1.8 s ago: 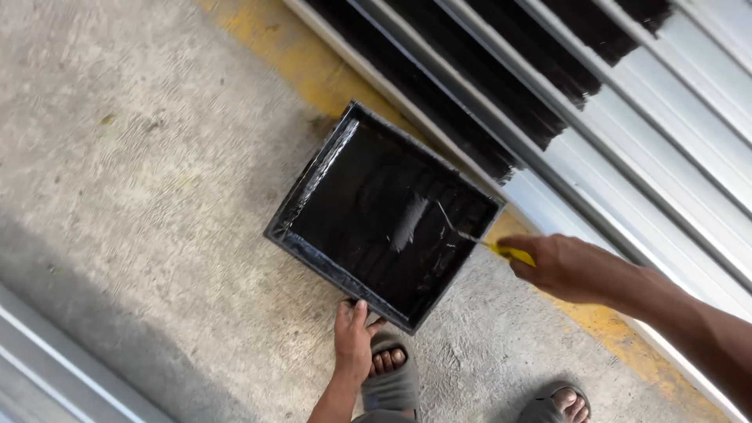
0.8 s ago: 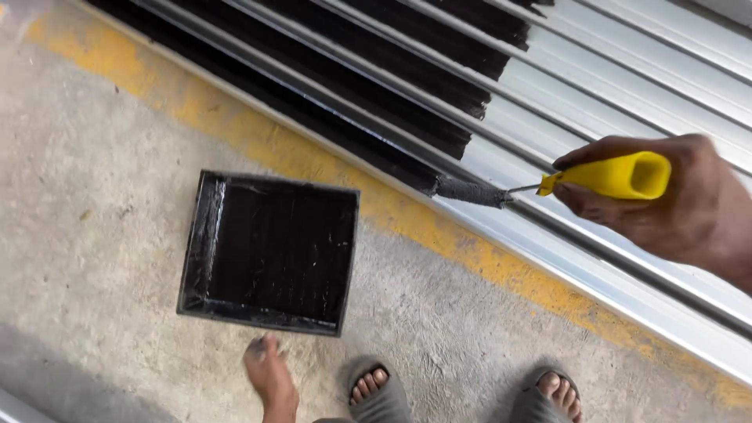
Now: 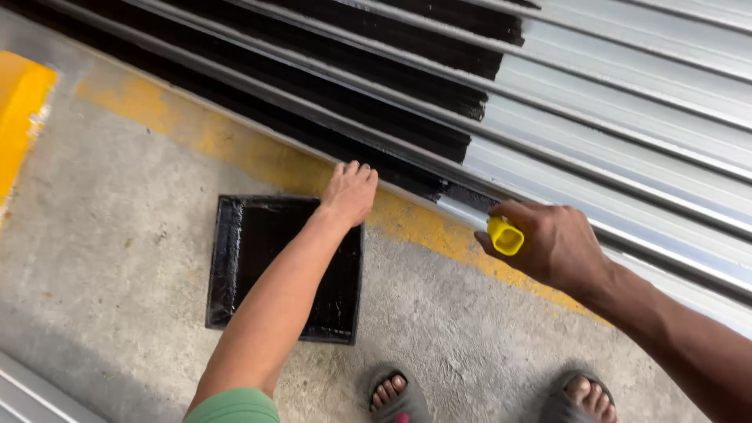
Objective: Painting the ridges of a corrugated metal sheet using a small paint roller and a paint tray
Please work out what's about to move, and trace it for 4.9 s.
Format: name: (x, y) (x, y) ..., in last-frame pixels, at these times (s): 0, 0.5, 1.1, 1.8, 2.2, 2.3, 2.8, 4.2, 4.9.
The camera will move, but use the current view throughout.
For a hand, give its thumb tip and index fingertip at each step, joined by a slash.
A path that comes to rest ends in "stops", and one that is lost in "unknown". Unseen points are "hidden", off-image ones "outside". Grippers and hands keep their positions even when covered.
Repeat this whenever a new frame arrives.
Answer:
small paint roller with yellow handle: (496, 226) (476, 220) (465, 226) (528, 249) (557, 246) (550, 246) (570, 284) (658, 322) (703, 350)
left hand: (367, 191)/(374, 174) (372, 194)/(370, 182) (366, 194)/(368, 183) (363, 194)/(367, 184) (359, 198)/(366, 184) (358, 198)/(367, 182) (358, 196)/(368, 179) (351, 200)/(365, 174) (350, 203)/(364, 176)
right hand: (488, 242)/(494, 217) (466, 237)/(463, 212) (461, 244)/(457, 221) (522, 266)/(517, 244) (550, 263)/(545, 243) (545, 262)/(538, 241) (564, 296)/(559, 273) (655, 365)/(649, 325) (703, 392)/(693, 346)

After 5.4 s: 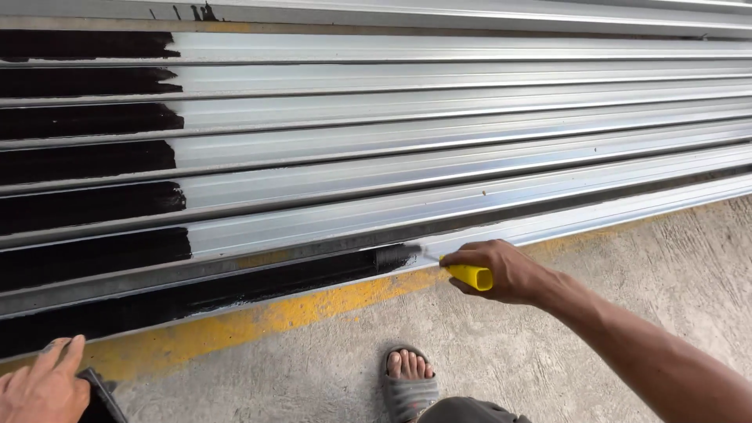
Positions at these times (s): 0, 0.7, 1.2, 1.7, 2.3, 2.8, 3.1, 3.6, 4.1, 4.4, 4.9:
small paint roller with yellow handle: (449, 266) (464, 255) (475, 258) (487, 268) (461, 264) (471, 264) (470, 283) (482, 296) (480, 297) (463, 303) (419, 317)
left hand: (76, 374)/(76, 333) (74, 378)/(76, 335) (72, 378)/(73, 334) (74, 379)/(75, 335) (78, 378)/(74, 332) (74, 381)/(70, 334) (78, 374)/(73, 329) (79, 365)/(79, 336) (67, 361)/(80, 352) (65, 357)/(81, 346) (78, 350)/(84, 342)
right hand: (455, 288)/(441, 263) (477, 281)/(461, 254) (491, 287)/(474, 262) (504, 289)/(485, 266) (479, 296)/(458, 271) (486, 293)/(467, 271) (494, 305)/(465, 293) (500, 316)/(487, 294) (484, 309)/(482, 292) (464, 317)/(462, 297) (426, 335)/(424, 312)

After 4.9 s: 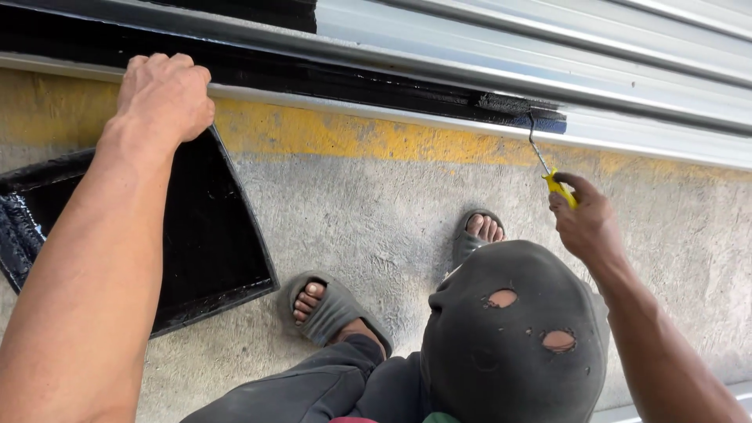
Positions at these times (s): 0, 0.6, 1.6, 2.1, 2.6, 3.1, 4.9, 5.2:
small paint roller with yellow handle: (552, 180) (519, 179) (496, 170) (453, 170) (415, 162) (383, 152) (322, 53) (312, 50)
left hand: (198, 101)/(199, 98) (191, 100)/(199, 99) (206, 119)/(199, 102) (206, 116)/(204, 91) (201, 113)/(203, 80) (199, 108)/(202, 78) (194, 117)/(198, 80) (197, 120)/(200, 86)
right hand: (558, 198)/(557, 178) (522, 195)/(525, 172) (493, 194)/(503, 165) (451, 190)/(463, 165) (411, 186)/(427, 154) (378, 177)/(395, 145) (317, 41)/(323, 42) (300, 44)/(303, 40)

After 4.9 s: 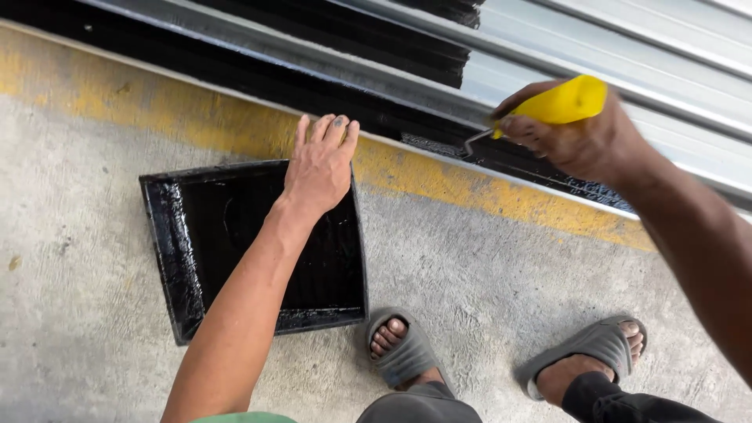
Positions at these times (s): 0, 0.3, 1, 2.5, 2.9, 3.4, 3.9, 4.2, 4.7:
small paint roller with yellow handle: (503, 129) (496, 127) (519, 139) (619, 159) (658, 160) (669, 195) (693, 196) (706, 201) (732, 220)
left hand: (341, 152)/(353, 121) (343, 155)/(352, 125) (345, 154)/(352, 119) (342, 157)/(351, 122) (340, 155)/(353, 118) (335, 160)/(348, 125) (335, 164)/(348, 124) stops
right hand: (508, 122)/(503, 117) (490, 122)/(485, 114) (523, 149)/(514, 141) (631, 174)/(613, 152) (672, 169)/(652, 151) (676, 210)/(652, 190) (700, 209)/(677, 191) (712, 212)/(686, 193) (740, 239)/(714, 210)

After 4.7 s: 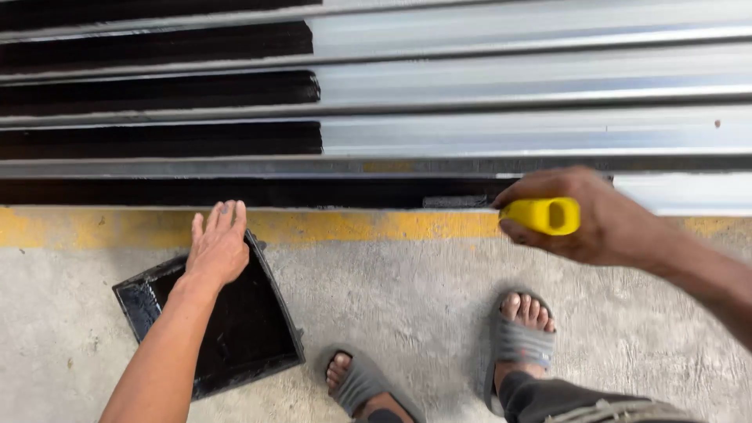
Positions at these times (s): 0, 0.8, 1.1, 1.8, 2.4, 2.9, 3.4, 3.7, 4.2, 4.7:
small paint roller with yellow handle: (505, 213) (561, 207) (599, 199) (637, 205) (687, 208) (702, 222) (623, 207) (575, 192) (573, 195) (615, 206)
right hand: (506, 231)/(497, 205) (567, 228)/(553, 206) (604, 227)/(586, 198) (651, 229)/(630, 206) (701, 233)/(677, 206) (718, 250)/(694, 218) (631, 241)/(620, 207) (579, 227)/(574, 191) (571, 232)/(566, 201) (618, 247)/(611, 212)

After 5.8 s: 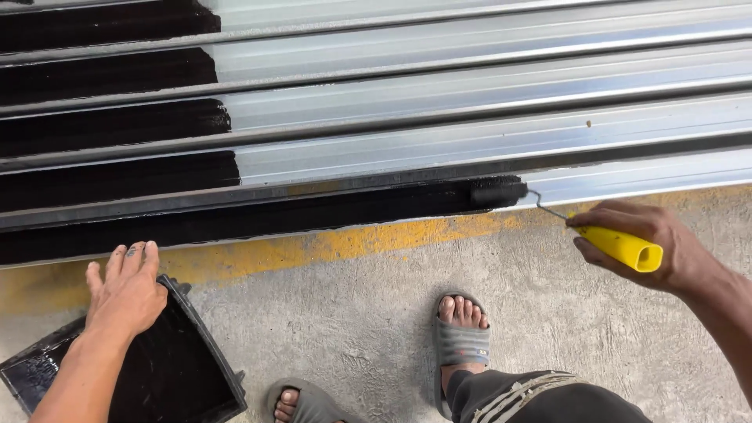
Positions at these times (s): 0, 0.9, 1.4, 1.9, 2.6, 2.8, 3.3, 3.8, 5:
small paint roller with yellow handle: (573, 222) hidden hidden (274, 277) (139, 405) (172, 364) (136, 351) (146, 336) (152, 354)
black square paint tray: (129, 370) (129, 370) (129, 370) (129, 370) (183, 338) (189, 331) (194, 334) (186, 334) (193, 335)
left hand: (154, 287)/(150, 246) (148, 288)/(150, 247) (130, 268)/(133, 231) outside (231, 417)/(253, 419) (238, 412)/outside (244, 409)/(262, 422) (242, 413)/outside (244, 409)/(266, 405)

